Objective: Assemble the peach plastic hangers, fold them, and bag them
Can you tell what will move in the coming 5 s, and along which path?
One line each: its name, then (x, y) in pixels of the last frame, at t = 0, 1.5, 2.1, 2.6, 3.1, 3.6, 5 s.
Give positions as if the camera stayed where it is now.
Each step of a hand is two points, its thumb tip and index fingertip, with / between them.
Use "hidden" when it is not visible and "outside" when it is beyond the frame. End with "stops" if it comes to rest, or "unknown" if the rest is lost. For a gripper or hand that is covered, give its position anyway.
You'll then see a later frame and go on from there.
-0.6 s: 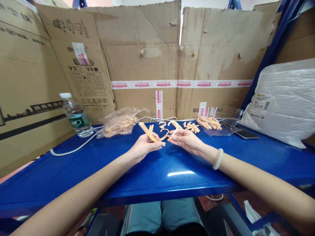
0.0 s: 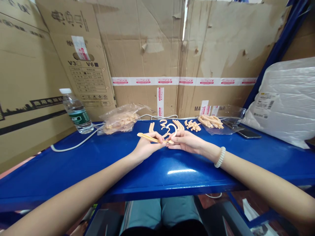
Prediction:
peach plastic hanger hook: (172, 128) (173, 128) (165, 127) (165, 125) (162, 122) (158, 128) (160, 129)
peach plastic hanger arm: (149, 138) (150, 136) (151, 133) (151, 132) (150, 131) (149, 131) (153, 131)
peach plastic hanger arm: (177, 125) (177, 125) (177, 124) (177, 124) (175, 118) (176, 119) (177, 129)
left hand: (168, 143)/(162, 143) (169, 144)/(163, 143) (167, 141)/(157, 134) (167, 140)/(158, 133) (165, 139)/(157, 131) (166, 140)/(156, 131) (169, 145)/(161, 137)
right hand: (171, 139)/(170, 140) (166, 141)/(170, 141) (177, 121)/(176, 125) (178, 131)/(176, 133) (183, 117)/(180, 116) (175, 134)/(176, 121) (170, 144)/(169, 138)

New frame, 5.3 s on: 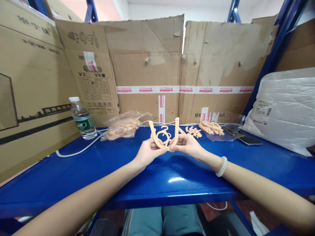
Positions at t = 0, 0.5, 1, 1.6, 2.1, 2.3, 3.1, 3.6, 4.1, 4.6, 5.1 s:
peach plastic hanger hook: (162, 134) (160, 125) (169, 125) (170, 136) stops
peach plastic hanger arm: (155, 137) (149, 132) (155, 134) (157, 145) stops
peach plastic hanger arm: (176, 135) (181, 135) (183, 137) (182, 142) stops
left hand: (169, 151)/(163, 144) (163, 140)/(157, 136) (149, 131)/(145, 130) (149, 147)/(146, 147) (151, 145)/(154, 142) (151, 145)/(152, 146) stops
right hand: (170, 150)/(170, 144) (177, 140)/(177, 136) (190, 138)/(190, 137) (191, 146)/(189, 146) (188, 146)/(187, 141) (187, 146)/(188, 144) stops

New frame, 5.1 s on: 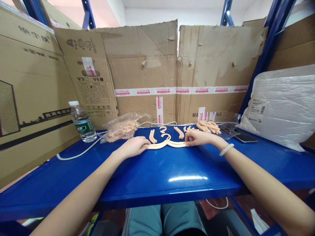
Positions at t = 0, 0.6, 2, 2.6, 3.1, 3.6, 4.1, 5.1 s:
peach plastic hanger hook: (163, 128) (163, 128) (161, 126) (164, 119) (172, 127) (177, 126) (168, 131) (170, 134)
peach plastic hanger arm: (151, 136) (151, 136) (145, 137) (147, 132) (150, 130) (149, 142) (150, 145) (151, 147)
left hand: (149, 146)/(151, 146) (142, 141)/(152, 140) (145, 140)/(148, 143) (147, 129)/(150, 131) (157, 138)/(153, 128) (164, 149)/(158, 150) (163, 150)/(162, 151) (163, 151)/(163, 154)
right hand: (186, 145)/(187, 144) (191, 139)/(192, 142) (162, 132)/(161, 133) (166, 117)/(166, 118) (173, 131)/(177, 125) (171, 137)/(172, 134) (169, 141)/(168, 142) (164, 143)/(168, 142)

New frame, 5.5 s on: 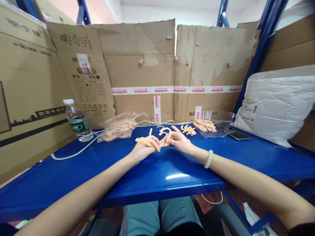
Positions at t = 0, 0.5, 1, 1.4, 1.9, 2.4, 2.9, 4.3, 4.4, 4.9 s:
peach plastic hanger hook: (167, 131) (164, 133) (161, 131) (161, 130) (159, 130) (156, 131) (157, 133) (156, 132) (155, 131) (155, 135)
peach plastic hanger arm: (148, 142) (151, 135) (148, 137) (148, 137) (148, 137) (147, 135) (148, 136) stops
peach plastic hanger arm: (175, 128) (175, 128) (175, 129) (175, 130) (170, 123) (167, 128) (169, 130) (164, 137) (167, 134) (169, 131)
left hand: (161, 148)/(159, 151) (163, 145)/(160, 141) (165, 146)/(154, 141) (165, 145)/(156, 140) (165, 145)/(155, 140) (164, 145)/(153, 139) (165, 147)/(155, 140) (164, 146)/(155, 142) (163, 144)/(154, 141) (164, 148)/(155, 139)
right hand: (163, 142)/(166, 141) (162, 143)/(164, 144) (170, 130)/(168, 131) (177, 136)/(176, 137) (179, 118)/(176, 121) (170, 136)/(168, 128) (165, 142)/(164, 136) (158, 152)/(160, 144) (160, 147)/(162, 140) (163, 142)/(164, 136)

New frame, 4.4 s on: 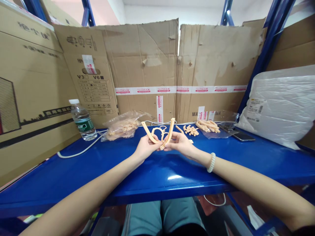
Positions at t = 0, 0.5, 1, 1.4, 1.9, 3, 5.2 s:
peach plastic hanger hook: (158, 131) (158, 135) (159, 134) (159, 130) (152, 123) (167, 138) (167, 136)
peach plastic hanger arm: (150, 136) (152, 136) (153, 134) (152, 134) (143, 129) (157, 149) (157, 151)
peach plastic hanger arm: (170, 134) (172, 131) (173, 131) (174, 131) (174, 133) (181, 147) (180, 146)
left hand: (166, 144)/(157, 141) (167, 148)/(157, 139) (166, 147)/(162, 141) (166, 146)/(160, 142) (154, 135)/(150, 133) (147, 149)/(148, 151) unknown
right hand: (163, 147)/(165, 140) (166, 142)/(166, 136) (167, 142)/(168, 137) (166, 143)/(168, 137) (175, 134)/(176, 131) (190, 147)/(189, 146) (188, 150)/(190, 146)

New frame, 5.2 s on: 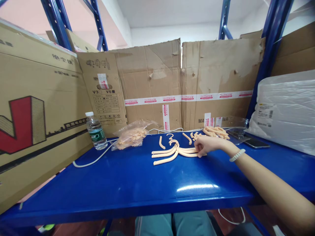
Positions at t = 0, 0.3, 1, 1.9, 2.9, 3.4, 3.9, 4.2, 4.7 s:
peach plastic hanger hook: (170, 136) (170, 136) (170, 136) (170, 137) (178, 134) (182, 134) (176, 137) (176, 136) (179, 137)
peach plastic hanger arm: (161, 143) (161, 143) (161, 143) (159, 141) (160, 135) (157, 145) (158, 149) stops
right hand: (198, 158)/(200, 155) (200, 157)/(200, 154) (200, 156)/(198, 154) (172, 138)/(170, 139) (179, 140)/(182, 138) (178, 145)/(178, 143) (176, 148)/(175, 149) (176, 147)/(177, 148) (176, 149)/(178, 149)

